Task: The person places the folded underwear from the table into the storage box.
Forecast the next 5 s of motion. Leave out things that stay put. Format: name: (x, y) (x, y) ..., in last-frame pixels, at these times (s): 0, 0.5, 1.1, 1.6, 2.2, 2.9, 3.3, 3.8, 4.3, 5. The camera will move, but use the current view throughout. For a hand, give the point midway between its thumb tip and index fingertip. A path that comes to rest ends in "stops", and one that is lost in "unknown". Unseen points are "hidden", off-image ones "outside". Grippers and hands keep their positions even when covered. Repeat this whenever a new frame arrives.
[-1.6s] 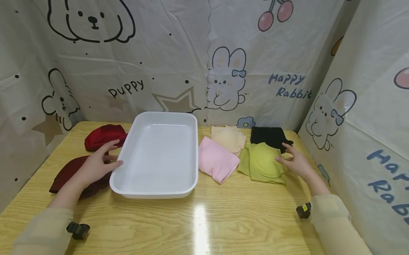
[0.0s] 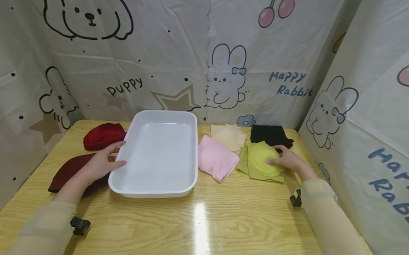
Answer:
folded yellow-green bra: (262, 161) (264, 160) (265, 160) (267, 159) (269, 153) (268, 145) (263, 137) (251, 129) (230, 124) (196, 133)
right hand: (268, 153) (269, 151) (273, 146) (272, 147) (274, 140) (275, 132) (273, 123) (263, 113) (242, 108) (207, 116)

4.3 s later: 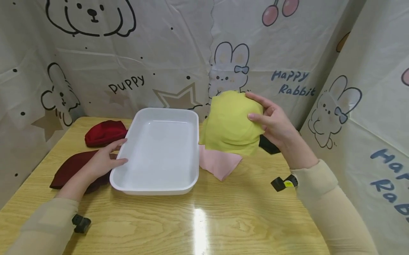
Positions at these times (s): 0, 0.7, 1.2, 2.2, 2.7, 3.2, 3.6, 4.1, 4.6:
folded yellow-green bra: (233, 123) (198, 132) (180, 138) (165, 157) (160, 163) (156, 166) stops
right hand: (245, 107) (210, 115) (191, 121) (171, 141) (164, 148) (162, 153) (164, 156) stops

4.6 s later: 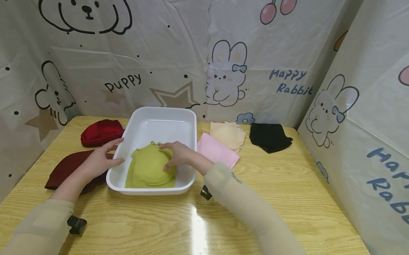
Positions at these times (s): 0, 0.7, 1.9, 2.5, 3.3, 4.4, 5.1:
right hand: (163, 157) (165, 149) (189, 134) (205, 128) (219, 133) (221, 141) (215, 144)

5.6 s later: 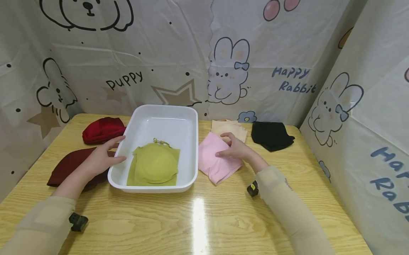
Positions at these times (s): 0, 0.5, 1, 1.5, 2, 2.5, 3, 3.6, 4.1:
folded pink bra: (219, 157) (220, 158) (220, 158) (222, 153) (225, 147) (226, 141) (221, 129) (212, 119) (200, 112)
right hand: (218, 144) (218, 144) (218, 146) (221, 141) (226, 135) (227, 128) (224, 117) (217, 106) (207, 100)

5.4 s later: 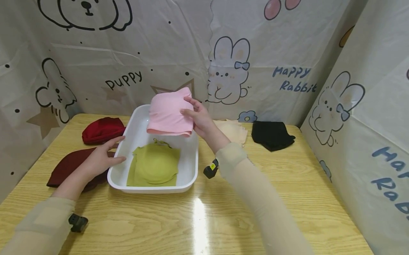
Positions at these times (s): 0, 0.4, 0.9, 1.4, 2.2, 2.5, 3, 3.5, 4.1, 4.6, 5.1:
folded pink bra: (171, 113) (164, 121) (167, 128) (166, 130) (164, 132) (164, 133) stops
right hand: (182, 106) (176, 114) (176, 122) (174, 126) (174, 128) (174, 129) (173, 124) (175, 116) (183, 107) (195, 104) (210, 103)

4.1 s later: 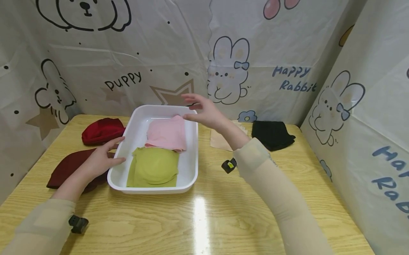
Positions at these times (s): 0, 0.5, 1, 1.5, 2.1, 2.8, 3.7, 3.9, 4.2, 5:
right hand: (183, 107) (194, 105) (209, 104) (227, 105) (238, 110) (244, 114) (238, 121) (237, 123) (234, 124) (232, 127)

